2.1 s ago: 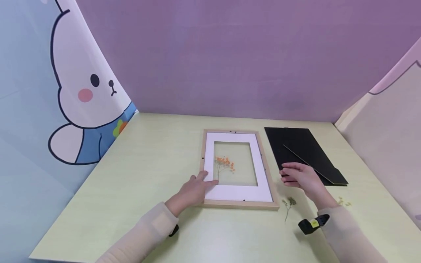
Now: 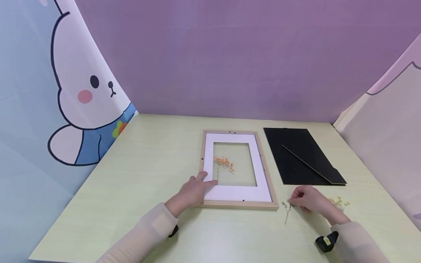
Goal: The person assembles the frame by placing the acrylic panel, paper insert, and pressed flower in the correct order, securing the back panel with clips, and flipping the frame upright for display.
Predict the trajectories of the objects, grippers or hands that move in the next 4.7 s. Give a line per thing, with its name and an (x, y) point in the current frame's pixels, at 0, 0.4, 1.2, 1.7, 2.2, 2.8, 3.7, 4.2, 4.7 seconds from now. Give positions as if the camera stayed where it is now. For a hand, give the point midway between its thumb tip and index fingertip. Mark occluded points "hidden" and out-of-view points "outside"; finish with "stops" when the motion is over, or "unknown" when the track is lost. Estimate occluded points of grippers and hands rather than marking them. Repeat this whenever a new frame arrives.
green pressed flower sprig: (288, 207) (288, 205) (286, 196) (278, 182) (260, 172) (252, 168) (240, 171) stops
right hand: (290, 202) (292, 201) (292, 191) (280, 180) (264, 169) (255, 164) (244, 166) stops

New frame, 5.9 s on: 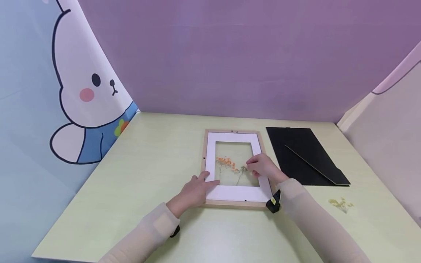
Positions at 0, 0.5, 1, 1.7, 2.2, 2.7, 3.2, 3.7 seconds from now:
right hand: (246, 166) (250, 165) (257, 165) (273, 166) (290, 170) (310, 176) (336, 186) (349, 191)

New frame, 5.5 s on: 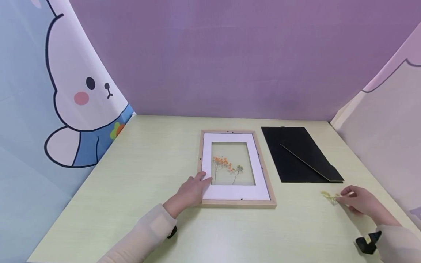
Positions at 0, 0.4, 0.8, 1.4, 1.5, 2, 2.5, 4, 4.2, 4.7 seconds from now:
yellow pressed flower sprig: (331, 197) (327, 194) (328, 195) (325, 194) (325, 193) (320, 189) (304, 178) (248, 175) (246, 175) (235, 175)
right hand: (339, 198) (335, 197) (336, 197) (334, 195) (334, 195) (329, 192) (312, 181) (254, 173) (252, 173) (241, 172)

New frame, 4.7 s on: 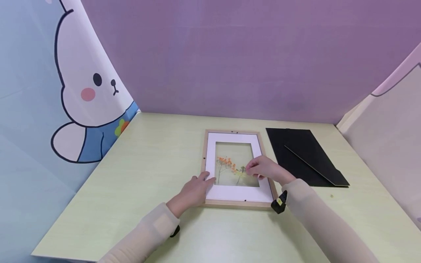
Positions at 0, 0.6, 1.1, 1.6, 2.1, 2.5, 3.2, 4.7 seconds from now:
yellow pressed flower sprig: (240, 176) (229, 175) stops
right hand: (245, 173) (233, 174) (233, 175) (236, 175) (234, 174) (233, 174) (238, 174) (237, 178)

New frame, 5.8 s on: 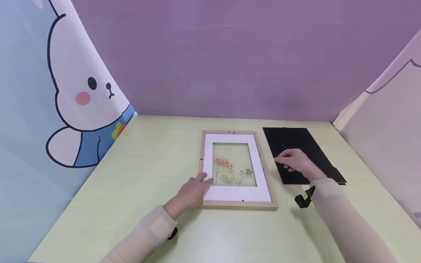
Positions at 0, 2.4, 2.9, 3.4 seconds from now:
right hand: (276, 160) (333, 177) stops

